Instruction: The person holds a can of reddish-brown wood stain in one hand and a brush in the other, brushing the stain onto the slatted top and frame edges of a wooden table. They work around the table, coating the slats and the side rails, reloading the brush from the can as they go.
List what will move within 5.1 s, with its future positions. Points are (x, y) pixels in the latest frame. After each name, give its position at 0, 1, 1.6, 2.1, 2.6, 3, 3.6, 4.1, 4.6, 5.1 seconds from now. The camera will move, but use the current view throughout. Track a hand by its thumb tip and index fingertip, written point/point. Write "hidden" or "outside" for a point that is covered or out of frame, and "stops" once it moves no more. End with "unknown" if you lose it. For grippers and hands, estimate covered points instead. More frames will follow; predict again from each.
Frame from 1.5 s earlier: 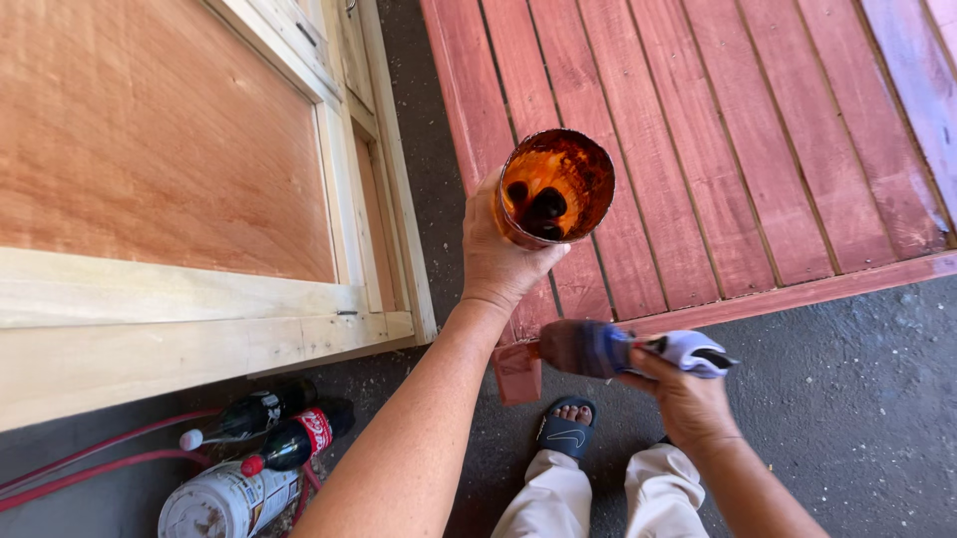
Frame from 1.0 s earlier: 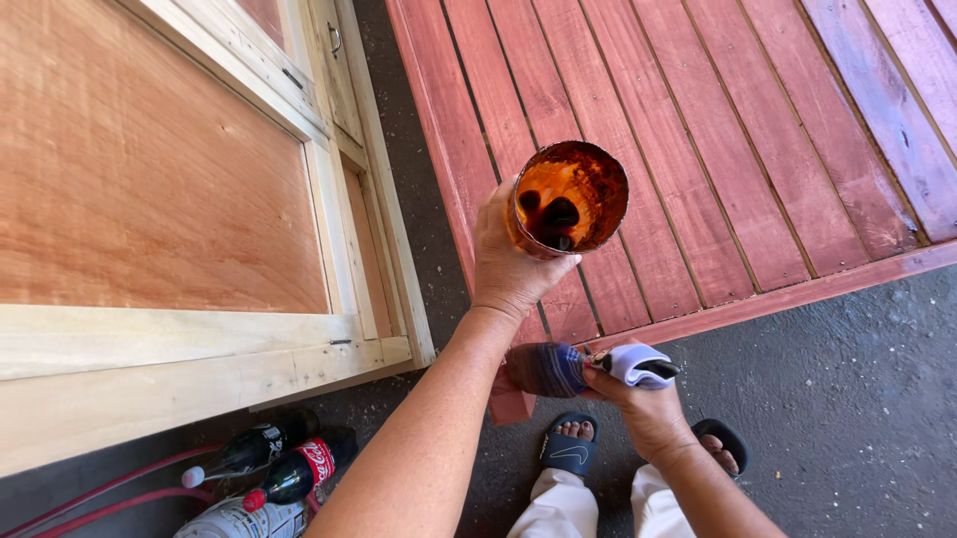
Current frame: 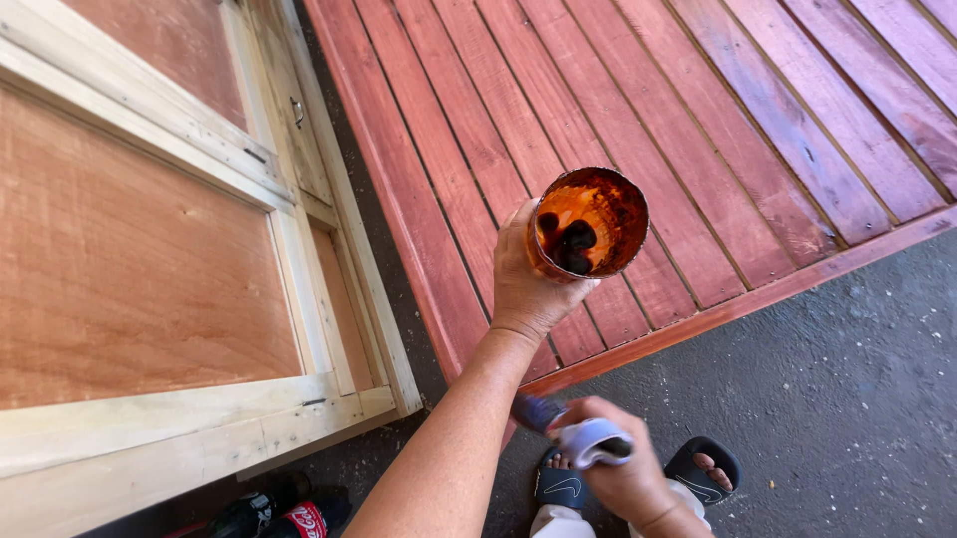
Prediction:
cut plastic stain container: (588, 224) (700, 196) (855, 155) outside outside outside outside outside outside outside
cloth-wrapped brush: (568, 427) (715, 374) outside outside (813, 363) (953, 294) (817, 347) outside (826, 358) outside
left hand: (601, 272)/(543, 201) (713, 244)/(660, 159) (863, 208)/(820, 114) outside/(949, 98) outside outside outside outside outside outside
right hand: (565, 436)/(570, 421) (715, 388)/(723, 364) outside outside (827, 357)/(819, 358) outside (843, 345)/(830, 342) outside (849, 359)/(837, 354) outside

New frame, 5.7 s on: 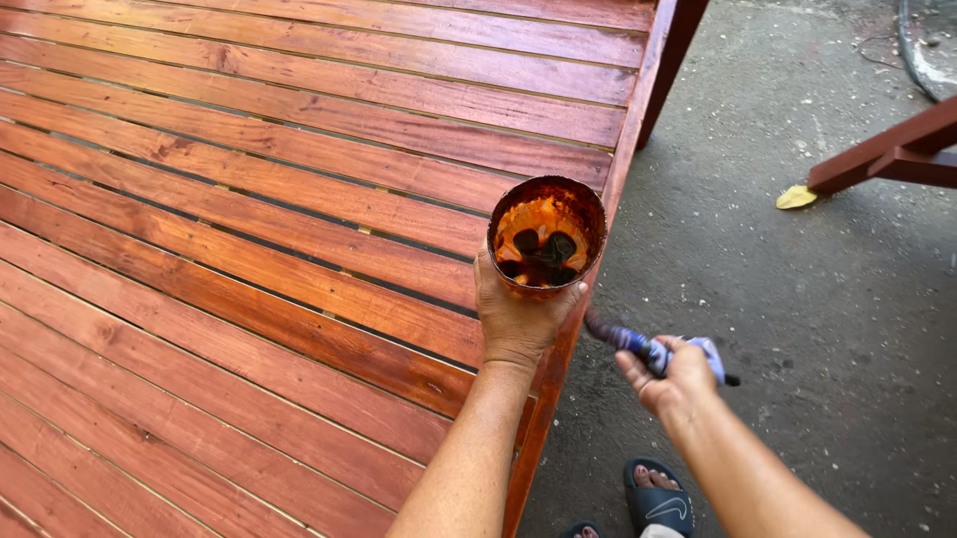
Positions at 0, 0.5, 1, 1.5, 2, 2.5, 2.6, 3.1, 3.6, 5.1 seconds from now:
cut plastic stain container: (546, 236) (552, 278) (526, 264) (519, 213) (511, 249) (439, 427) (429, 457) outside (483, 522) outside
cloth-wrapped brush: (653, 351) (602, 514) (643, 378) (711, 193) (592, 320) outside outside outside outside outside
left hand: (586, 286)/(510, 235) (592, 332)/(515, 273) (567, 309)/(498, 262) (568, 254)/(495, 211) (560, 287)/(482, 247) (483, 471)/(400, 421) (471, 494)/(391, 445) outside/(406, 527) outside/(451, 497) outside
right hand: (667, 336)/(658, 338) (608, 499)/(601, 501) (652, 360)/(644, 360) (715, 173)/(724, 176) (591, 331)/(589, 313) outside outside outside outside outside

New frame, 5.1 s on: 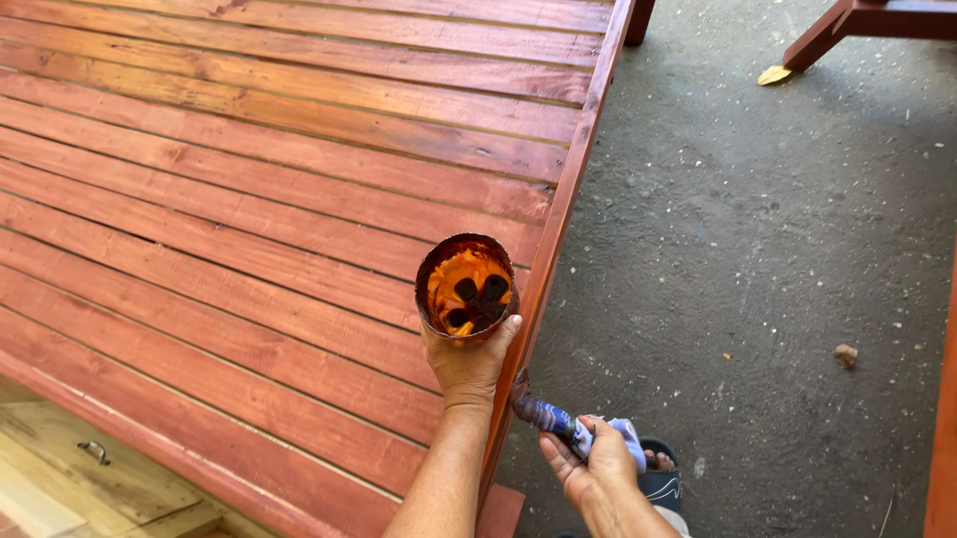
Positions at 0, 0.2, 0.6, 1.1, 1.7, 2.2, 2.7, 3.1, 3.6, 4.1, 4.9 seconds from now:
cut plastic stain container: (467, 287) (454, 297) (454, 269) (481, 227) (468, 246) (475, 223) (474, 231) (480, 207) (499, 186) (491, 182) (459, 252)
cloth-wrapped brush: (576, 429) (590, 454) (620, 310) (627, 288) (584, 387) (627, 239) (629, 246) (648, 177) (636, 241) (657, 142) (601, 333)
left hand: (518, 318)/(446, 289) (508, 327)/(437, 296) (506, 298)/(439, 271) (533, 255)/(468, 229) (520, 270)/(454, 247) (528, 244)/(463, 222) (526, 250)/(463, 234) (530, 228)/(465, 210) (548, 207)/(478, 187) (541, 201)/(471, 182) (514, 273)/(439, 259)
right hand: (588, 417)/(581, 420) (606, 438)/(598, 440) (633, 293)/(627, 295) (640, 273)/(632, 273) (593, 373)/(587, 377) (635, 225)/(633, 234) (641, 236)/(633, 239) (660, 166)/(652, 170) (646, 228)/(638, 233) (668, 127)/(665, 137) (618, 318)/(608, 322)

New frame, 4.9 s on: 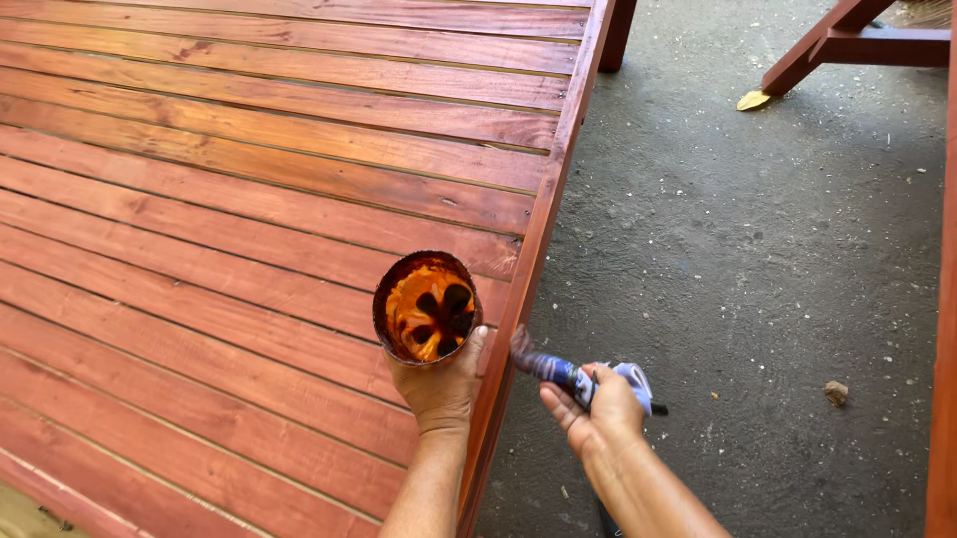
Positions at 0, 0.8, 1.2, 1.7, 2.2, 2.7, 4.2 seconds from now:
cut plastic stain container: (426, 308) (375, 380) (400, 347) (392, 360) (388, 377) (375, 377) (361, 418)
cloth-wrapped brush: (580, 383) (564, 444) (624, 290) (565, 445) (541, 527) (599, 353) outside
left hand: (483, 330)/(406, 315) (437, 399)/(353, 380) (458, 370)/(378, 353) (454, 386)/(373, 367) (450, 400)/(369, 383) (435, 399)/(361, 381) (424, 442)/(349, 423)
right hand: (597, 367)/(588, 371) (573, 426)/(566, 426) (635, 274)/(628, 275) (576, 433)/(568, 429) (546, 508)/(542, 504) (603, 342)/(601, 342) outside

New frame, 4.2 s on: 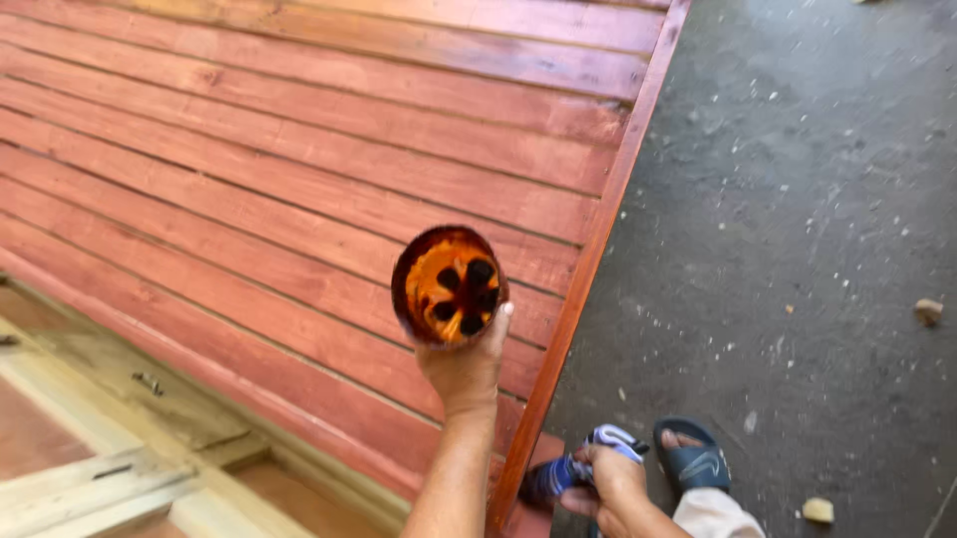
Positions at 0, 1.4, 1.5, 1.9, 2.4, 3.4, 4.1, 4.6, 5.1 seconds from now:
cut plastic stain container: (447, 287) (472, 290) (466, 293) (486, 281) (482, 284) (488, 260) (503, 244) (492, 248) (482, 270)
cloth-wrapped brush: (580, 465) (581, 450) (591, 419) (668, 276) (594, 429) (683, 222) (647, 303) (697, 211) (633, 375)
left hand: (511, 310)/(432, 293) (529, 318)/(440, 293) (526, 317)/(437, 292) (543, 309)/(458, 281) (542, 311)/(456, 283) (542, 280)/(460, 251) (562, 270)/(479, 239) (551, 264)/(466, 239) (544, 294)/(454, 272)
right hand: (579, 452)/(576, 454) (578, 436)/(575, 437) (592, 399)/(591, 399) (668, 261)/(670, 263) (592, 417)/(591, 412) (687, 198)/(683, 201) (647, 286)/(646, 289) (711, 190)/(704, 193) (643, 364)/(636, 366)

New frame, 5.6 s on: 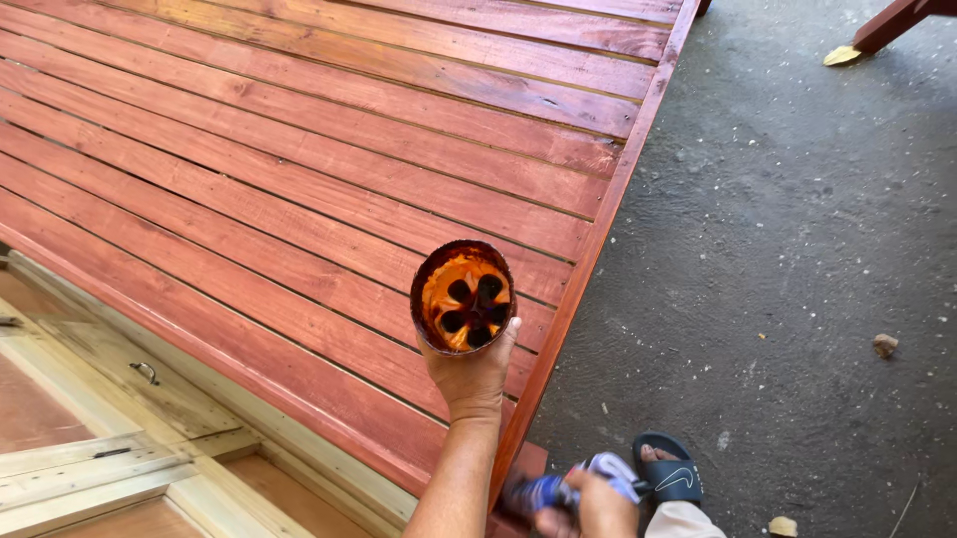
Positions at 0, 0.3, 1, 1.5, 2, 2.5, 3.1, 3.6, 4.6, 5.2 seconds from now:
cut plastic stain container: (464, 299) (448, 305) (455, 322) (471, 350) (470, 339) (460, 334) (469, 303) (536, 266) (421, 339) (358, 327)
cloth-wrapped brush: (571, 490) (584, 471) (596, 433) (495, 356) (493, 368) (594, 317) (651, 361) (689, 373) (535, 291) (342, 328)
left hand: (519, 320)/(438, 299) (503, 329)/(425, 309) (501, 336)/(426, 317) (505, 366)/(424, 323) (514, 363)/(459, 326) (501, 349)/(437, 323) (523, 327)/(463, 302) (591, 319)/(533, 265) (465, 354)/(381, 322) (403, 333)/(343, 324)
right hand: (574, 470)/(576, 469) (588, 461)/(588, 462) (587, 426)/(592, 415) (504, 383)/(486, 359) (511, 397)/(483, 380) (620, 305)/(619, 296) (672, 350)/(669, 348) (708, 358)/(707, 356) (538, 285)/(544, 270) (362, 345)/(330, 343)

